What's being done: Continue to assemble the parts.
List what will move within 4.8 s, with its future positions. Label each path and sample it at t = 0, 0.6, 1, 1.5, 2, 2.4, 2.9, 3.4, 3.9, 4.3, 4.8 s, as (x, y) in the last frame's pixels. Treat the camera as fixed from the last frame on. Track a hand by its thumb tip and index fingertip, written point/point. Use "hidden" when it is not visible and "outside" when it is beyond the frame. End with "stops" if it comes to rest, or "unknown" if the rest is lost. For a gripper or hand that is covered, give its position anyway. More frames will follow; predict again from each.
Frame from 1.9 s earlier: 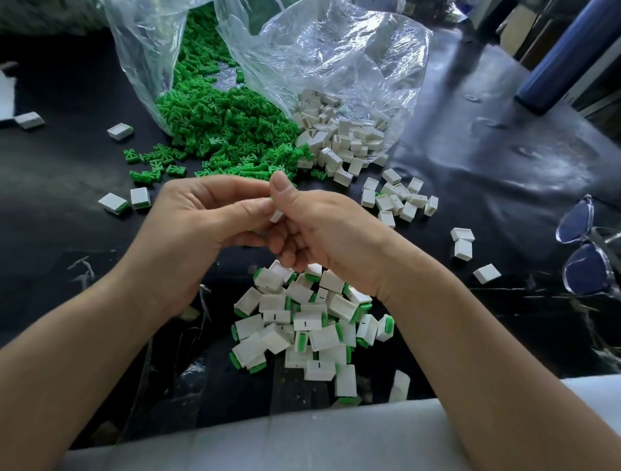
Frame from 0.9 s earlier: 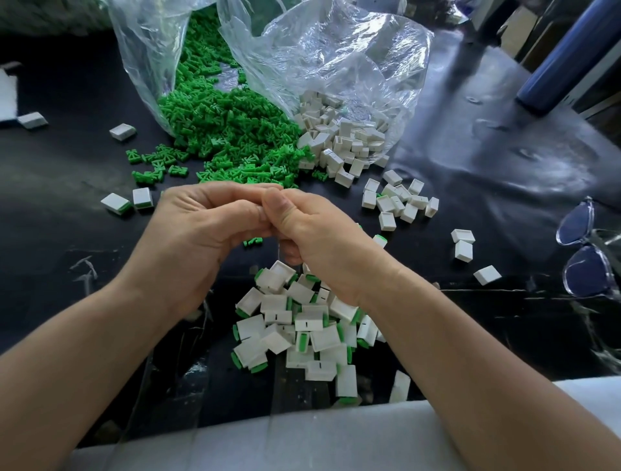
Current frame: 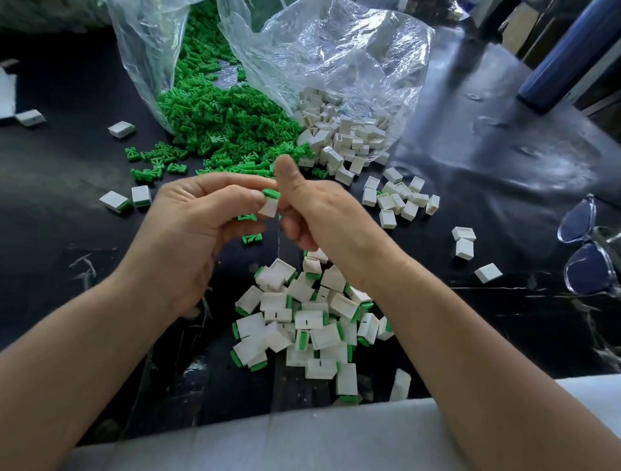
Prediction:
white housing with green insert: (270, 204) (309, 320) stops
white plastic housing: hidden hidden hidden (335, 192) (305, 180) (261, 207) (260, 202) (248, 201) (267, 207) (266, 205) (264, 200)
green plastic insert: hidden hidden (286, 221) (286, 221) (286, 221) (286, 221) (295, 199) (304, 176) (273, 196) (289, 180) (294, 182)
left hand: (275, 206)/(284, 195) (302, 222)/(312, 221) (279, 207)/(293, 212) (276, 204)/(288, 213) (272, 197)/(274, 181) (256, 202)/(264, 177) (273, 210)/(272, 192) (269, 215)/(261, 191) (282, 217)/(280, 197) (279, 210)/(275, 199) (274, 207)/(271, 196)
right hand: (273, 157)/(267, 227) (326, 161)/(326, 174) (358, 186)/(358, 171) (322, 196)/(323, 176) (301, 189)/(295, 162) (266, 190)/(270, 189) (286, 217)/(284, 209) (293, 181)/(293, 170) (274, 193)/(272, 187) (280, 189)/(263, 173) (287, 182)/(263, 173)

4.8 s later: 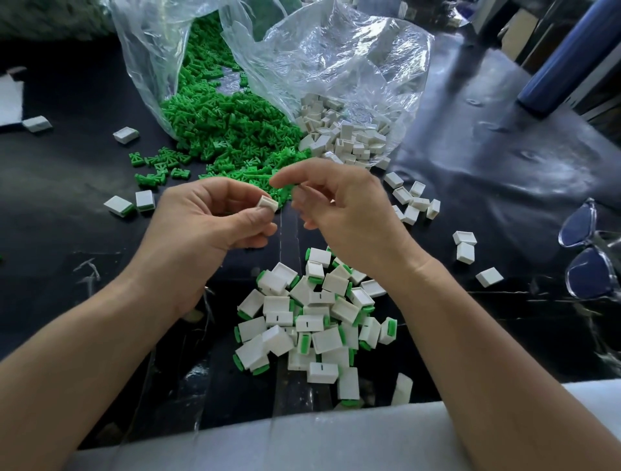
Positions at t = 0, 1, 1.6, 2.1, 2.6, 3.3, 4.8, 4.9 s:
white plastic housing: (267, 205) (268, 209) (267, 209) (271, 219) (268, 229) (279, 204) hidden hidden
green plastic insert: (296, 186) (278, 208) (276, 207) (278, 219) (274, 226) (285, 198) hidden hidden
left hand: (277, 211)/(273, 201) (281, 218)/(280, 207) (280, 216)/(279, 205) (282, 227)/(281, 217) (287, 234)/(287, 232) (284, 218)/(301, 195) (274, 222)/(294, 216) (272, 222)/(292, 214)
right hand: (289, 187)/(266, 178) (277, 197)/(280, 198) (276, 206)/(280, 216) (280, 212)/(285, 230) (275, 223)/(280, 237) (276, 162)/(258, 224) (261, 195)/(245, 221) (258, 196)/(242, 225)

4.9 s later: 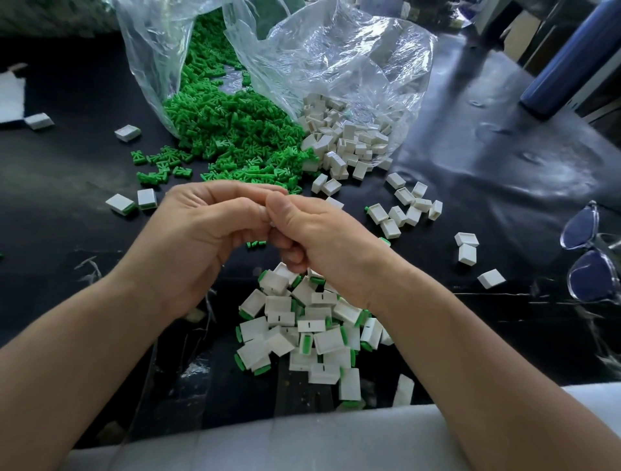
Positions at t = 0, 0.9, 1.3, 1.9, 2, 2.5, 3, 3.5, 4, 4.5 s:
white plastic housing: hidden hidden (270, 218) (303, 313) stops
white plastic housing: (335, 203) (335, 203) (335, 203) (335, 203) (335, 203) (312, 195) (272, 218) (251, 192) (259, 194) (265, 199)
left hand: (274, 222)/(295, 214) (272, 231)/(287, 220) (281, 219)/(290, 207) (334, 281)/(328, 251) (307, 230)/(310, 236) (282, 217)/(282, 190) (274, 210)/(274, 205) (255, 184)/(250, 189) (261, 187)/(256, 190) (267, 201)/(270, 197)
right hand: (261, 196)/(244, 225) (255, 200)/(259, 224) (263, 178)/(266, 242) (334, 166)/(331, 181) (325, 183)/(325, 184) (304, 189)/(304, 182) (266, 196)/(271, 206) (287, 215)/(266, 168) (297, 213)/(281, 191) (298, 204)/(294, 202)

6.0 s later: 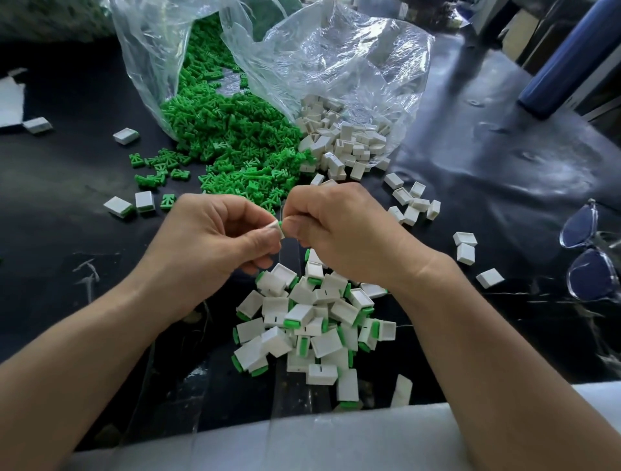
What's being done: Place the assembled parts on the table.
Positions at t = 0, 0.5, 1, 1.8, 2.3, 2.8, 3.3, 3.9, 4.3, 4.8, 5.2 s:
white plastic housing: (275, 229) (276, 201) (276, 203) (275, 212) (274, 213) (272, 214) (271, 215) (278, 208) (323, 259) (312, 297) (312, 297)
green plastic insert: (280, 224) (286, 195) (282, 197) (275, 196) (273, 198) (271, 201) (269, 204) (279, 191) (321, 267) (319, 304) (319, 304)
white plastic housing: hidden hidden (328, 186) (328, 186) (328, 186) (328, 186) (328, 186) (328, 186) (328, 186) (328, 186) (325, 200)
left hand: (286, 235)/(287, 232) (281, 209)/(288, 205) (280, 212)/(293, 190) (270, 203)/(298, 198) (275, 219)/(299, 213) (269, 220)/(294, 213) (267, 214)/(296, 211) (273, 209)/(295, 200) (330, 272)/(332, 246) (301, 231)/(316, 233) (284, 221)/(297, 214)
right hand: (277, 218)/(286, 232) (287, 164)/(281, 210) (273, 165)/(263, 228) (268, 174)/(266, 226) (263, 194)/(234, 209) (258, 193)/(240, 206) (265, 183)/(257, 230) (286, 158)/(275, 235) (340, 161)/(335, 170) (327, 193)/(329, 178) (326, 196)/(330, 182)

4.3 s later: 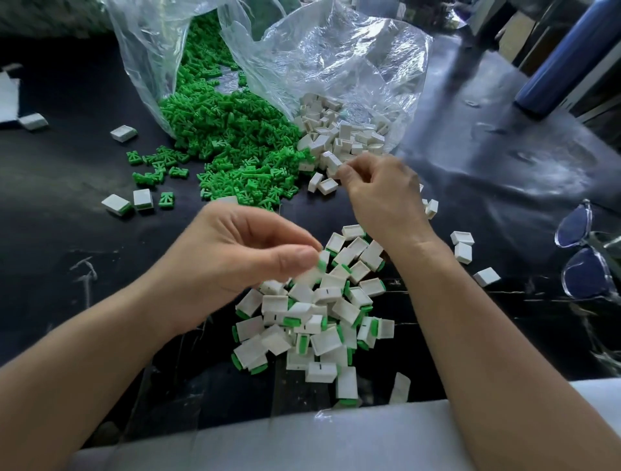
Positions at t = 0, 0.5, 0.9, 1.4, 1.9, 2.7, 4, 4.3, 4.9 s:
white plastic housing: (323, 257) (314, 296) stops
green plastic insert: (321, 265) (320, 302) stops
white plastic housing: (328, 185) (328, 185) (326, 198) (263, 207) (242, 191) (249, 203) (265, 198) (264, 198) (276, 221)
green plastic insert: hidden hidden hidden hidden hidden (292, 193) (274, 202) (271, 199) (277, 193)
left hand: (331, 270)/(333, 244) (302, 229)/(317, 232) (284, 220)/(298, 212) (280, 229)/(282, 201) (253, 196)/(252, 184) (271, 212)/(269, 195) (275, 209)/(276, 204) (275, 208)/(276, 205) (287, 236)/(287, 228)
right hand: (340, 161)/(334, 169) (326, 192)/(328, 178) (326, 195)/(329, 182) (264, 214)/(266, 202) (283, 212)/(256, 181) (289, 190)/(281, 182) (272, 195)/(272, 203) (272, 195)/(280, 218) (272, 216)/(289, 232)

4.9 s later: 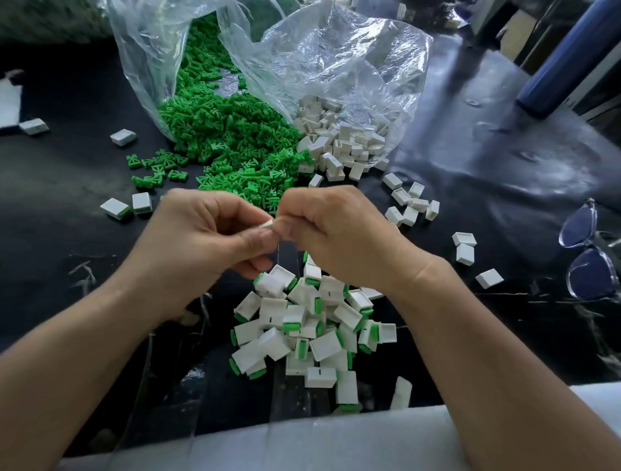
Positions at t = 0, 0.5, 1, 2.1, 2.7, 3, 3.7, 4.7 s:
white plastic housing: (266, 225) (268, 195) hidden (266, 216) hidden hidden (263, 221) (329, 285)
white plastic housing: (315, 181) (315, 181) (315, 181) (315, 181) (315, 181) (315, 181) (315, 181) (316, 201)
left hand: (284, 239)/(285, 231) (276, 208)/(288, 196) (294, 234)/(295, 212) (262, 212)/(289, 206) (273, 223)/(289, 206) (278, 231)/(289, 208) (275, 225)/(290, 210) (278, 219)/(293, 215)
right hand: (270, 219)/(287, 235) (276, 158)/(230, 230) (261, 176)/(234, 231) (257, 180)/(250, 240) (256, 196)/(235, 218) (255, 198)/(237, 209) (252, 187)/(258, 236) (323, 197)/(307, 183)

